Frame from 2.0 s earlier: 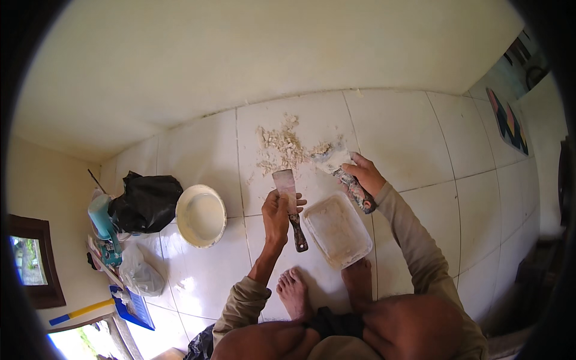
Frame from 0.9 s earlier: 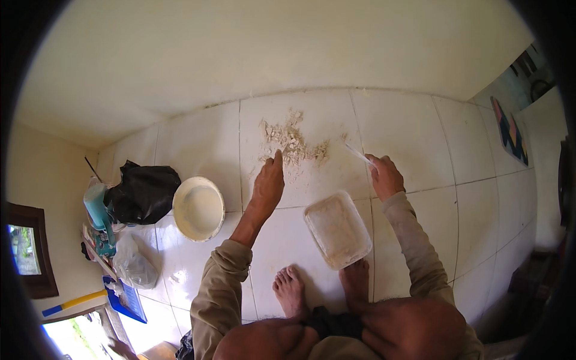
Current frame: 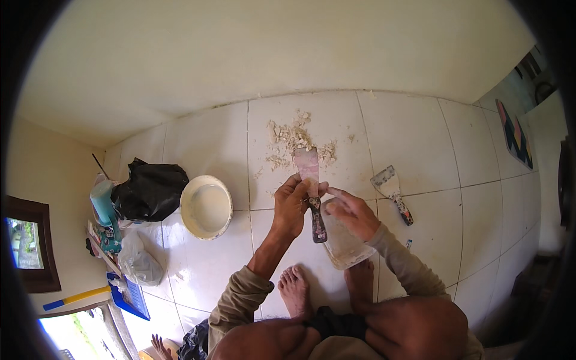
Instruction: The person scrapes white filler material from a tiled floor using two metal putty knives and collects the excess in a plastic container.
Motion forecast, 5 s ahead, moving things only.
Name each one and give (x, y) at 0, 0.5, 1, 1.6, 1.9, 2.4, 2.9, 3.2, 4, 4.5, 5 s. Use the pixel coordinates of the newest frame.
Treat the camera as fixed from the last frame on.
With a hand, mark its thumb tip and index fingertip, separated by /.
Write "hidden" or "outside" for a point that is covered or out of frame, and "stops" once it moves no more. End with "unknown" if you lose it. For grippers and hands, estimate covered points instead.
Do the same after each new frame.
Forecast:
narrow putty knife with dark handle: (312, 193) (329, 197) (354, 190) (366, 189) (405, 184) (456, 208) (417, 221) (394, 225) (386, 229) stops
rectangular translucent plastic container: (346, 236) (346, 236) (346, 236) (346, 236) (346, 236) (346, 236) (346, 236) (346, 236) (325, 158) (290, 137) (253, 131)
black plastic bag with handles: (148, 191) (148, 191) (148, 191) (134, 167) (140, 123) (367, 100) (401, 126) stops
left hand: (306, 180)/(314, 177) (281, 143)/(265, 136) (136, 193)/(104, 205) (93, 153)/(89, 154) (104, 97)/(104, 95) (369, 54)/(360, 51) (384, 106)/(367, 89) (313, 212)/(304, 198) (268, 150)/(273, 125) (241, 210)/(233, 200) (235, 210)/(230, 199)
right hand: (333, 206)/(329, 191) (338, 211)/(338, 191) (363, 206)/(361, 190) (370, 206)/(367, 191) (396, 205)/(393, 188) (440, 224)/(438, 207) (406, 237)/(404, 229) (387, 236)/(394, 223) (364, 150)/(350, 146) (312, 127)/(326, 119) (273, 124)/(296, 122)

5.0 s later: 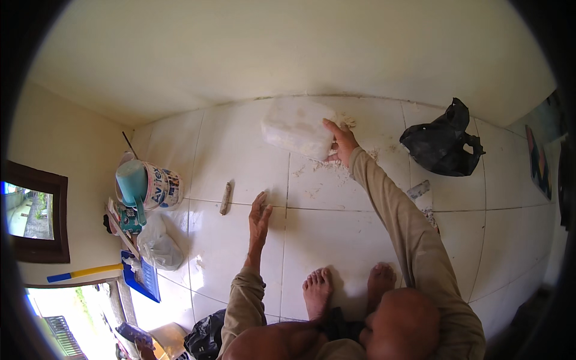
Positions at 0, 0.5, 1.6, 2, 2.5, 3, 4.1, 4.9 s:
narrow putty knife with dark handle: (428, 245) (428, 245) (428, 245) (428, 245) (428, 245) (428, 245) (381, 237) (383, 236)
rectangular translucent plastic container: (300, 129) (298, 138) (351, 192) (354, 186) (361, 197) (347, 195) (357, 206) (357, 208)
left hand: (270, 206)/(266, 194) (286, 213)/(274, 195) (300, 185)/(315, 178) (324, 201)/(317, 176) (335, 219)/(322, 187) (331, 224)/(300, 188) (352, 237)/(321, 200) (354, 240)/(322, 201)
right hand: (321, 124)/(340, 125) (326, 132)/(349, 127) (365, 230)/(362, 225) (402, 221)/(418, 185) (394, 229)/(391, 205) (428, 218)/(433, 207) (378, 253)/(378, 239) (382, 246)/(379, 237)

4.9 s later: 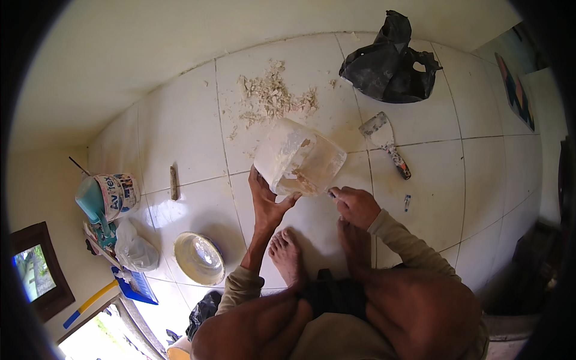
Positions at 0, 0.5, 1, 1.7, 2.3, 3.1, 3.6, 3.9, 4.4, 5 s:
narrow putty knife with dark handle: (321, 188) (323, 191) (346, 172) (323, 193) (343, 185) (342, 188) (342, 161) (329, 183) (336, 185) (340, 197)
rectangular translucent plastic container: (301, 158) (301, 161) (300, 155) (301, 153) (306, 174) (325, 172) (314, 151) (310, 142) (320, 147) (296, 167)
left hand: (302, 195)/(259, 160) (302, 198)/(260, 162) (302, 189)/(258, 154) (303, 187)/(259, 154) (263, 180)/(253, 169) (302, 203)/(297, 196) (302, 193)/(291, 190) (305, 189)/(293, 188) (313, 191)/(301, 189) (293, 206)/(285, 204)
right hand: (343, 195)/(337, 186) (342, 202)/(339, 191) (351, 184)/(346, 166) (343, 197)/(338, 183) (364, 193)/(358, 184) (347, 195)/(341, 182) (358, 180)/(349, 160) (346, 200)/(332, 182) (350, 203)/(343, 184) (363, 202)/(346, 198)

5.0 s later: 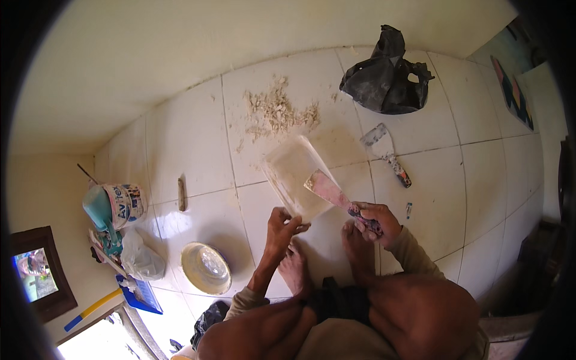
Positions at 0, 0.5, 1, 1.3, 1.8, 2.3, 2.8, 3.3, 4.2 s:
narrow putty knife with dark handle: (342, 202) (314, 211) (291, 188) (287, 184) (286, 185) (279, 184) (269, 190) (271, 181) (252, 202)
wide putty knife with patterned handle: (388, 155) (388, 155) (362, 175) (309, 192) (309, 163) (310, 191) (326, 152) (321, 139) (327, 154)
rectangular translucent plastic container: (301, 178) (310, 219) stops
left hand: (298, 215)/(291, 214) (315, 219)/(314, 222) (293, 189)/(301, 195) (288, 189)/(297, 192) (285, 190)/(294, 199) (280, 186)/(280, 178) (268, 188)/(274, 183) (269, 183)/(273, 173) (255, 201)/(257, 198)
right hand: (365, 210)/(349, 206) (327, 230)/(320, 226) (367, 185)/(362, 185) (324, 195)/(313, 204) (317, 160)/(308, 171) (319, 199)/(313, 200) (341, 165)/(336, 150) (345, 149)/(332, 136) (335, 156)/(334, 163)

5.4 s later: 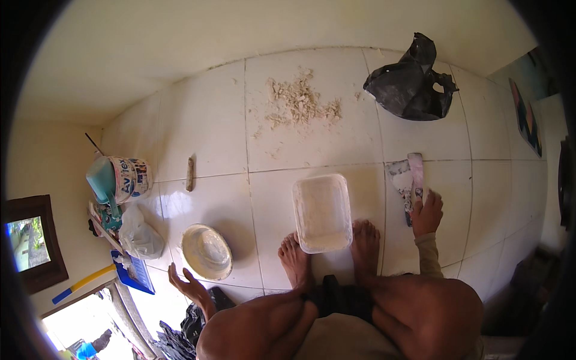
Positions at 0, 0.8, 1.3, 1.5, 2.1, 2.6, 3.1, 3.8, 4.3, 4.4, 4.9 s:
rectangular translucent plastic container: (322, 213) (331, 115) (340, 136) (340, 140) (326, 151) (345, 156) (349, 149) (353, 151) (355, 150) (342, 146) (321, 148)
round cream plastic bowl: (206, 252) (206, 252) (206, 252) (206, 252) (206, 252) (206, 252) (208, 251) (222, 237) stops
short filler-coated stick: (190, 174) (190, 174) (190, 174) (190, 174) (190, 174) (190, 174) (190, 174) (190, 174) (302, 131) (300, 130) hidden
left hand: (182, 269)/(171, 265) (248, 131)/(276, 110) (269, 146)/(290, 126) (279, 150)/(290, 123) (288, 168)/(279, 131) (185, 243)/(181, 237) (184, 250)/(186, 246) (189, 195)/(178, 186) (300, 139)/(298, 127) (300, 138)/(298, 124) (205, 211)/(198, 202)
right hand: (422, 194)/(433, 186) (414, 105)/(378, 70) (398, 67)/(376, 77) (399, 75)/(379, 86) (375, 118)/(349, 99) (374, 132)/(363, 114) (371, 119)/(368, 126) (377, 123)/(370, 127) (383, 121)/(376, 125) (370, 118)/(365, 125) (339, 121)/(346, 122)

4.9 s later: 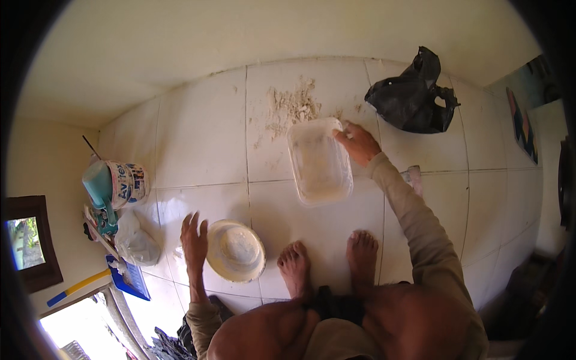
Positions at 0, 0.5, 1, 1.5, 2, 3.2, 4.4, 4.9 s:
round cream plastic bowl: (235, 251) (244, 246) (252, 227) (197, 205) (185, 204) (185, 204) (190, 201) (199, 193)
left hand: (203, 222)/(195, 213) (212, 243)/(214, 240) (218, 231)/(221, 228) (202, 243)/(203, 237) (318, 270)/(317, 264) (207, 231)/(215, 225) (211, 224)/(208, 217) (206, 235)/(204, 227)
right hand: (338, 135)/(344, 135) (334, 222)/(327, 212) (327, 234)/(323, 226) (339, 247)/(337, 243) (340, 254)/(344, 252) (339, 254)/(342, 253) (344, 250)/(347, 248) (369, 238)/(362, 244)

